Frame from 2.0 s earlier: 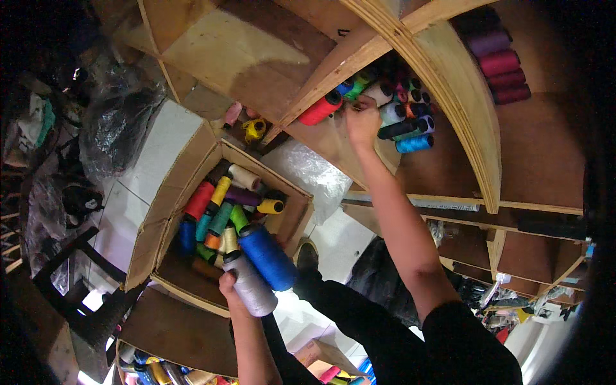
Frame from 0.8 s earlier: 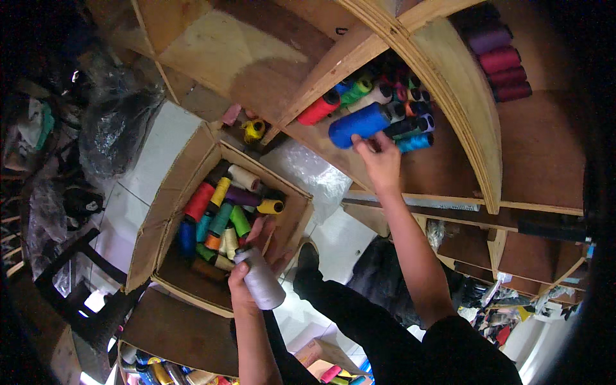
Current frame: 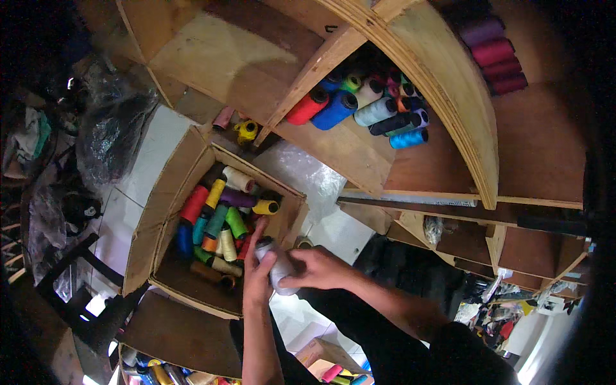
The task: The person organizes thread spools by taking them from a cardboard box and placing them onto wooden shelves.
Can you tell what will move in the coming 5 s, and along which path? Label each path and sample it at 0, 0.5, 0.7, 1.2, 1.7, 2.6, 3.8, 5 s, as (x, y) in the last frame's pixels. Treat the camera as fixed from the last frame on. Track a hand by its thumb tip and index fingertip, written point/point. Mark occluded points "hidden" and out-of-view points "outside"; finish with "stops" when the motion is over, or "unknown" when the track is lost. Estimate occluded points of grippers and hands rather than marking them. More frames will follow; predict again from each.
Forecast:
light grey thread spool: (277, 266) (362, 112) (358, 118) stops
teal thread spool: (217, 220) (217, 220) (217, 220) (217, 220) (223, 234) (230, 240) (193, 288) (203, 291)
bright green thread spool: (236, 222) (236, 222) (236, 222) (236, 222) (230, 228) (219, 239) (203, 268) (240, 276)
golden yellow thread spool: (266, 207) (266, 207) (266, 207) (266, 207) (266, 207) (266, 207) (255, 220) (289, 184)
left hand: (272, 255)/(262, 224) (262, 249)/(252, 220) (257, 247)/(250, 222) (221, 268)/(225, 260) (204, 267)/(208, 259) (210, 263)/(209, 256) (197, 282)/(203, 259) (209, 276)/(241, 245)
right hand: (286, 280)/(287, 262) (347, 126)/(358, 124) (347, 126)/(356, 122) (232, 225)/(241, 212) (214, 224)/(225, 217) (236, 268)/(230, 251) (269, 215)/(269, 213) (299, 207)/(281, 197)

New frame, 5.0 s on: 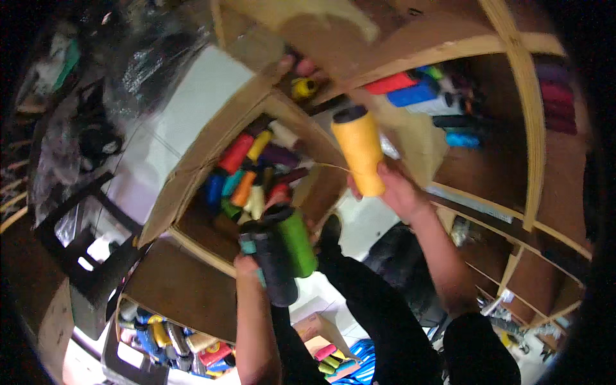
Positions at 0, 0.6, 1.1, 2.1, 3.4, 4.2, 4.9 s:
teal thread spool: (250, 256) (282, 242) (279, 244) (307, 241) (400, 364) (356, 329) (365, 281)
bright green thread spool: (294, 242) (322, 233) (318, 235) (328, 224) (447, 335) (405, 307) (412, 254)
golden yellow thread spool: (359, 151) (445, 144) (455, 137) stops
black thread spool: (274, 265) (312, 254) (310, 255) (434, 117) hidden hidden (433, 117)
left hand: (251, 236)/(288, 206) (286, 252)/(302, 197) (292, 251)/(304, 205) (311, 237)/(304, 199) (425, 365)/(403, 269) (377, 332)/(356, 254) (377, 276)/(364, 224)
right hand: (374, 177)/(350, 163) (447, 147)/(460, 139) (450, 147)/(466, 135) (420, 130)/(430, 127) (404, 352)/(403, 348) outside (407, 258)/(395, 226)

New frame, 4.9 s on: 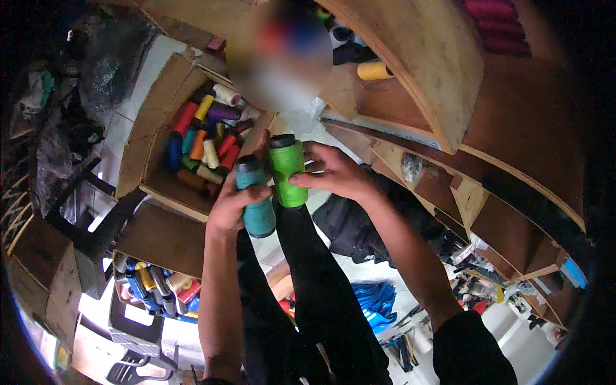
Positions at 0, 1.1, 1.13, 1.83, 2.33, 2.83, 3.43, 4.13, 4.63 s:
teal thread spool: (255, 197) (242, 176) (244, 176) (373, 103) (384, 87) stops
bright green thread spool: (288, 171) (362, 67) stops
cream thread spool: (211, 153) (211, 153) (211, 153) (211, 153) (211, 153) (211, 153) (212, 150) (211, 152) (221, 144)
left hand: (262, 192)/(261, 152) (251, 165)/(249, 126) (253, 164)/(251, 125) (291, 175)/(250, 117) (217, 190)/(211, 182) (210, 187)/(212, 175) (207, 175)/(210, 162) (220, 186)/(218, 171) (216, 184)/(218, 167)
right hand: (295, 178)/(292, 152) (360, 78)/(357, 72) (360, 79)/(357, 72) (382, 104)/(391, 97) (387, 95)/(400, 86) (217, 171)/(224, 159) (203, 161)/(234, 142) (207, 154)/(219, 144) (217, 151)/(221, 133)

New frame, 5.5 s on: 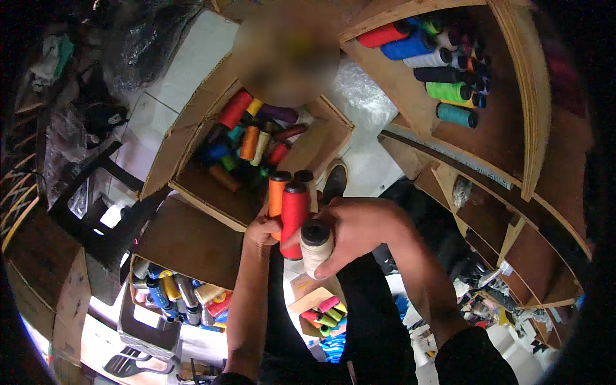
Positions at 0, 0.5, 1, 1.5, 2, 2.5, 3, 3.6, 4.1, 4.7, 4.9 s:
cream thread spool: (317, 249) (412, 193) (436, 244) (426, 114) (393, 54) (401, 55) hidden hidden hidden hidden hidden
red thread spool: (319, 154) (376, 203) (368, 194) (363, 233) (355, 224) (378, 191) (428, 69) (429, 72) hidden hidden hidden
red thread spool: (294, 220) (307, 211) (300, 222) (303, 244) (299, 240) (311, 222) (338, 214) (356, 183) (437, 116) (428, 84) (428, 84)
cream thread spool: (307, 191) (325, 193) (304, 165) (302, 182) (297, 184) (318, 184) (347, 187) (357, 165) (355, 155) (350, 158) (381, 167)
orange thread spool: (277, 199) (276, 192) (269, 176) (262, 186) (259, 190) (265, 180) (283, 170) (300, 175) (317, 167) (314, 168) (349, 174)
left hand: (278, 227)/(295, 189) (285, 227)/(298, 175) (302, 217)/(311, 166) (307, 224)/(323, 173) (296, 219)/(318, 171) (288, 207)/(318, 165) (315, 215)/(337, 157) (337, 206)/(333, 154) (354, 185)/(333, 147) (346, 186)/(328, 151) (369, 195)/(361, 162)
right hand: (326, 275)/(295, 245) (377, 230)/(370, 159) (387, 280)/(384, 214) (412, 109)/(407, 106) (371, 61)/(388, 59) (371, 221)/(362, 180) (407, 74)/(419, 67) (374, 191)/(375, 161) (421, 128)/(427, 115) (402, 109)/(403, 104) (386, 168)/(382, 149)

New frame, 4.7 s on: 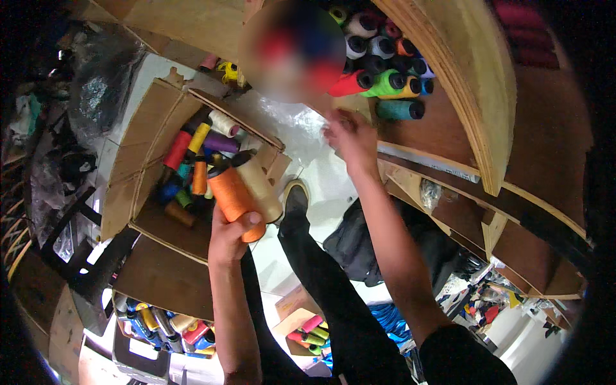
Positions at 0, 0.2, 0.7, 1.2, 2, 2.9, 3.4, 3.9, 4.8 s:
cream thread spool: (259, 188) (295, 191) (363, 121) (364, 94) (364, 100) stops
orange thread spool: (236, 201) (274, 201) (261, 199) (251, 194) (286, 189) (386, 110) stops
pale pink thread spool: (223, 123) (223, 123) (223, 123) (223, 123) (223, 123) (223, 123) (223, 123) (216, 122) (217, 154)
purple thread spool: (221, 143) (221, 143) (221, 143) (221, 143) (221, 143) (221, 143) (221, 143) (219, 155) (214, 174)
slim yellow thread spool: (199, 138) (199, 138) (199, 138) (199, 138) (199, 138) (199, 138) (199, 138) (208, 148) (185, 158)
red thread spool: (177, 150) (177, 150) (177, 150) (177, 150) (177, 150) (177, 150) (181, 168) (184, 184) (186, 199)
left hand: (257, 218)/(245, 182) (287, 222)/(280, 187) (291, 219)/(279, 170) (276, 210)/(262, 168) (299, 217)/(291, 177) (219, 203)/(214, 189) (194, 145)/(185, 129) (217, 164)/(194, 143) (199, 163)/(197, 156)
right hand: (324, 120)/(329, 113) (304, 190)/(303, 169) (362, 132)/(374, 125) (364, 101)/(375, 97) (322, 164)/(319, 158) (400, 116)/(413, 108) (230, 148)/(230, 127) (227, 143)/(228, 118) (223, 175)/(226, 164)

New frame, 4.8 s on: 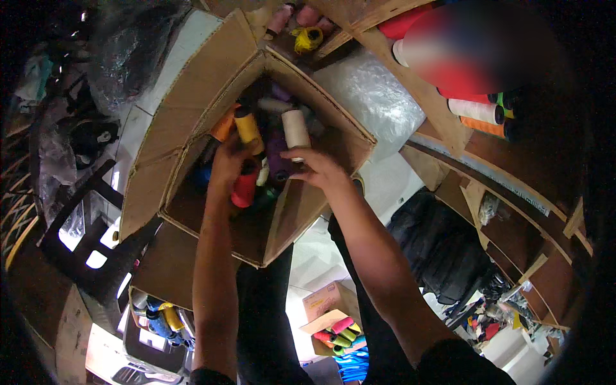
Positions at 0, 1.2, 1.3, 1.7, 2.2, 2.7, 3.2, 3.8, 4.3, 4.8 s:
pale pink thread spool: (295, 133) (492, 199) (496, 184) (491, 154) (551, 174) (551, 174) (551, 174) (551, 174) hidden hidden
purple thread spool: (278, 156) (354, 256) (355, 256) (358, 259) (357, 262) (464, 181) (489, 139) (525, 157) stops
slim yellow thread spool: (248, 132) (331, 281) (332, 282) (332, 284) (327, 281) (359, 270) (357, 275) (398, 283) (477, 124) (487, 123)
red thread spool: (244, 185) (352, 338) (355, 341) (362, 343) (347, 346) (380, 344) (373, 344) (375, 335) (353, 333) (362, 331)
left hand: (264, 140)/(260, 131) (329, 299)/(346, 259) (329, 299)/(342, 255) (328, 297)/(337, 257) (323, 300)/(336, 266) (359, 290)/(356, 216) (361, 290)/(361, 223) (397, 298)/(394, 270) (362, 271)/(355, 226) (367, 249)/(357, 210)
right hand: (291, 159)/(293, 145) (434, 195)/(438, 171) (456, 168)/(459, 156) (450, 140)/(460, 151) (414, 184)/(410, 177) (455, 180)/(441, 183) (477, 145)/(500, 142) (378, 269)/(382, 232) (472, 132)/(490, 114) (474, 139)/(501, 117)

